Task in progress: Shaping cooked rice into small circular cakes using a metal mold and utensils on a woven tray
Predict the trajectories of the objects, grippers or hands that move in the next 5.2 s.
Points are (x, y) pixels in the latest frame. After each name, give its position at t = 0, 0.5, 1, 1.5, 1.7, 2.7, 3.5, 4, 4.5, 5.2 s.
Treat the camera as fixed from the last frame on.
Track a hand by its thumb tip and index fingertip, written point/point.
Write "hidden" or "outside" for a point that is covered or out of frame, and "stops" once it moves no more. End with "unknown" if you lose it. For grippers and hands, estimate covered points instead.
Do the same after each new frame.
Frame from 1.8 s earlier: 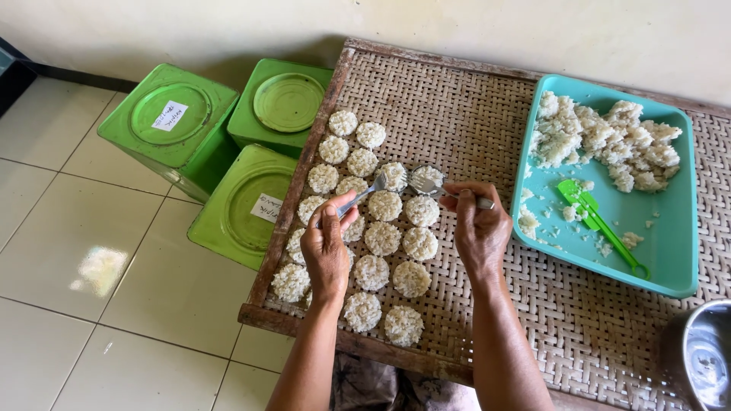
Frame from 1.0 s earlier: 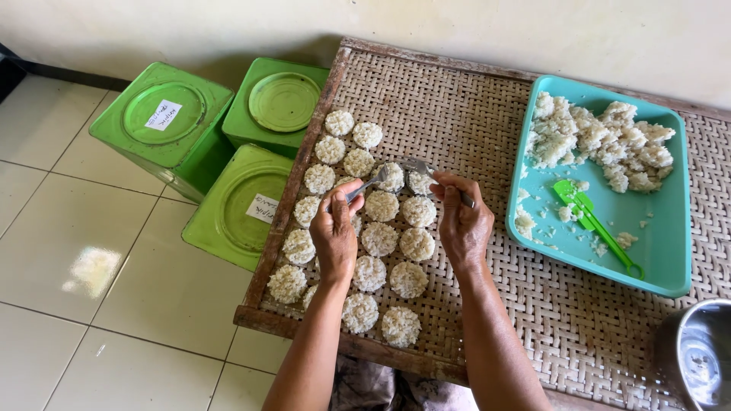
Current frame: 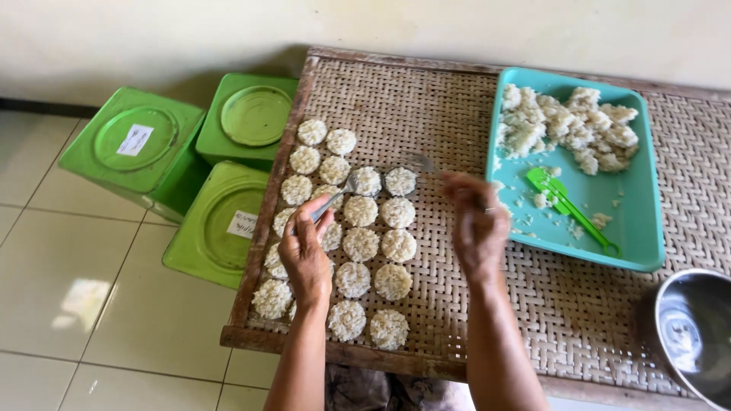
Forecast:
metal fork: (335, 199) (348, 205) (347, 210) (344, 211) (343, 213) (364, 201) (376, 198) (378, 201) (378, 190) (374, 200)
metal fork: (443, 177) (566, 221) (554, 224) (568, 225) (575, 223) (442, 180) (441, 181) (456, 184) (458, 183) (452, 184)
left hand: (303, 211)/(321, 197) (310, 222)/(330, 209) (311, 225)/(332, 212) (308, 227)/(330, 213) (308, 228)/(328, 214) (333, 210)/(351, 196) (347, 210)/(364, 196) (347, 214)/(365, 201) (350, 200)/(366, 190) (343, 208)/(362, 198)
right hand: (467, 184)/(452, 179) (603, 219)/(591, 219) (585, 222)/(570, 224) (603, 216)/(589, 217) (620, 215)/(607, 215) (465, 181)/(451, 181) (464, 185)/(449, 185) (482, 186)/(466, 185) (487, 186)/(469, 184) (479, 187)/(464, 184)

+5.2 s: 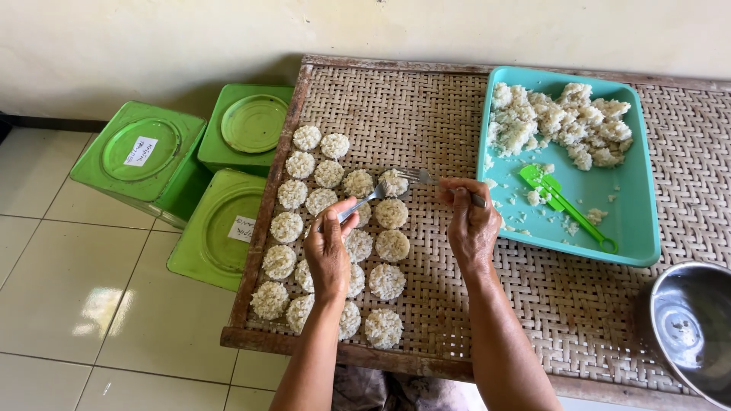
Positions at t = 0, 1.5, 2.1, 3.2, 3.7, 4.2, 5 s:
metal fork: (439, 184) (422, 182) (430, 187) (430, 185) (432, 189) (425, 187) (426, 184)
left hand: (332, 212)/(351, 201) (330, 221)/(350, 212) (325, 212)/(344, 202) (329, 207)/(349, 198) (329, 211)/(349, 204) (328, 208)/(346, 200) (318, 204)/(338, 196)
right hand: (465, 186)/(451, 184) (443, 185)/(432, 184) (454, 188)/(440, 188) (451, 188)/(439, 186) (457, 190)/(444, 190) (447, 191)/(435, 190) (444, 186)/(432, 186)

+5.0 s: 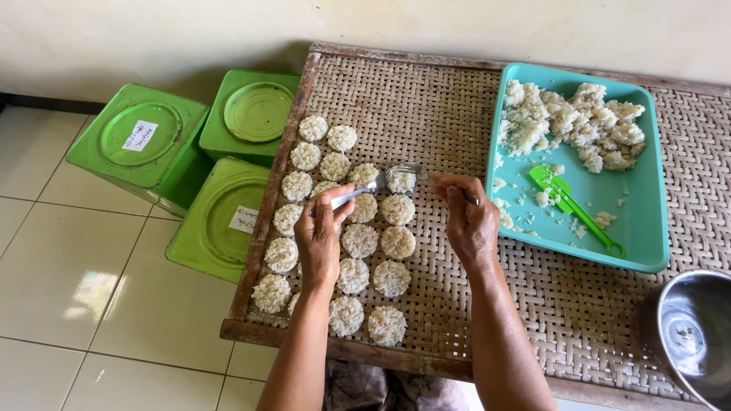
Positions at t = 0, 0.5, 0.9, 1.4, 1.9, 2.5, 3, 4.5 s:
metal fork: (360, 191) (361, 192) (351, 189) (362, 193) (367, 198) (352, 193) (331, 211) (275, 132)
metal fork: (434, 180) (429, 181) (435, 181) (440, 181) (447, 189) (448, 184) hidden hidden
left hand: (324, 197)/(344, 189) (325, 196)/(345, 190) (317, 195)/(335, 185) (331, 197)/(348, 190) (333, 207)/(354, 198) (317, 204)/(337, 191) (319, 221)/(332, 200) (263, 130)/(270, 122)
right hand: (453, 183)/(440, 182) (452, 183)/(439, 183) (460, 183)/(448, 182) (467, 183)/(452, 181) (472, 189)/(458, 189) (466, 188)/(454, 185) (437, 189)/(422, 188) (379, 149)/(366, 150)

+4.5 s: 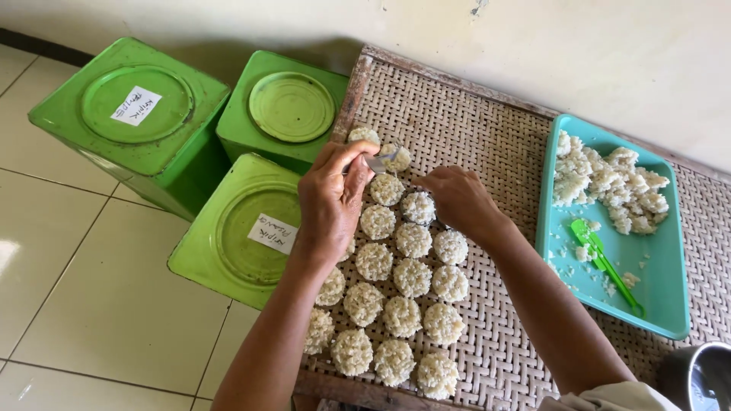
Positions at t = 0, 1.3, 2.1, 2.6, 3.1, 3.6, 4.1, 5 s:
metal fork: (378, 161) (362, 166) (357, 164) (347, 160) (344, 160) stops
metal ring mold: (418, 208) (424, 174) (418, 174) stops
metal ring mold: (454, 219) (454, 219) (454, 213) (451, 212) (450, 212) (454, 200) (453, 176) (445, 181)
left hand: (364, 155)/(375, 148) (351, 168)/(355, 152) (343, 165)/(348, 148) (329, 158)/(337, 143) stops
right hand: (440, 186)/(420, 183) (437, 161)/(432, 159) (470, 194)/(458, 192) (472, 196)/(458, 191) (465, 200)/(457, 188) (467, 188)/(461, 180) (475, 170)/(469, 165) (466, 179)/(464, 171)

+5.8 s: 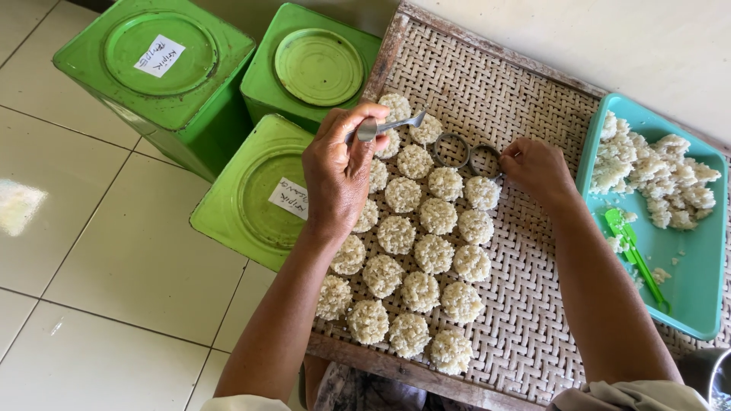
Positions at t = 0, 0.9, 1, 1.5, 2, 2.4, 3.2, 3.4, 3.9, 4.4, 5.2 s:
metal fork: (391, 126) (538, 229) (549, 242) (525, 218) (501, 199) (505, 197) (531, 217) (536, 220) (544, 225) (538, 225) (480, 187)
green plastic spatula: (630, 250) (625, 246) (626, 249) (635, 252) (680, 201) (661, 207) (645, 215) (635, 209) (636, 244) (634, 274) (581, 188)
scoop of cooked rice: hidden hidden hidden hidden hidden hidden hidden hidden (588, 230) (596, 243) (534, 160)
left hand: (373, 123)/(385, 110) (521, 235)/(527, 210) (525, 246)/(536, 223) (508, 221)/(520, 200) (483, 204)/(491, 181) (485, 202)/(494, 183) (510, 210)/(530, 197) (515, 214)/(534, 201) (521, 217)/(540, 206) (515, 220)/(534, 207) (461, 180)/(476, 167)
right hand: (507, 163)/(505, 160) (635, 278)/(643, 267) (629, 276)/(634, 268) (644, 265)/(653, 264) (682, 217)/(673, 197) (659, 216)/(650, 200) (639, 222)/(634, 204) (638, 219)/(631, 203) (643, 248)/(632, 234) (641, 278)/(623, 266) (588, 193)/(574, 177)

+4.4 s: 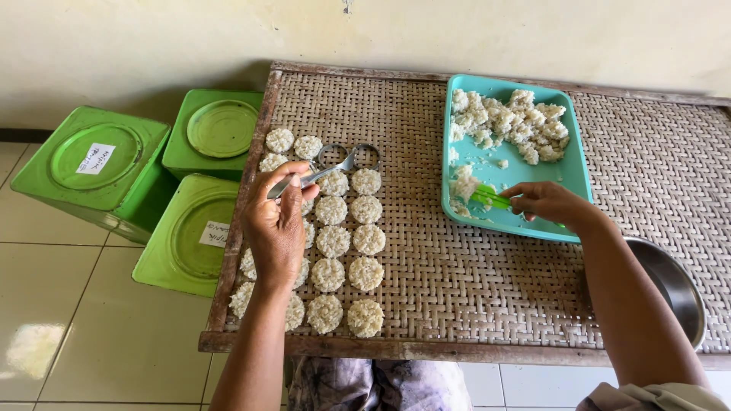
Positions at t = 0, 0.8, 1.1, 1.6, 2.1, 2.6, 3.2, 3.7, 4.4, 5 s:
metal fork: (316, 175) (284, 164) (288, 156) (292, 152) (299, 152) (300, 156) (307, 161) (310, 159) (294, 160) (300, 166)
green plastic spatula: (493, 199) (412, 147) (366, 139) (357, 142) (505, 127) (484, 142) (484, 189) (502, 169) (383, 141) (396, 141)
scoop of cooked rice: (464, 186) (378, 138) (333, 148) (328, 153) stops
scoop of cooked rice: hidden hidden hidden hidden hidden hidden (451, 190) (469, 154) (343, 142) (342, 152)
left hand: (296, 176)/(306, 163) (267, 164)/(273, 152) (274, 158)/(277, 146) (280, 154)/(282, 141) (288, 162)/(286, 145) (281, 158)/(286, 147) (286, 162)/(293, 151) (297, 166)/(297, 149) (275, 163)/(280, 152) (285, 165)/(290, 154)
right hand: (512, 202)/(501, 198) (429, 149)/(422, 141) (378, 137)/(372, 132) (371, 140)/(370, 137) (516, 127)/(516, 122) (498, 148)/(492, 139) (498, 187)/(487, 185) (516, 174)/(504, 164) (404, 136)/(395, 136) (417, 139)/(408, 137)

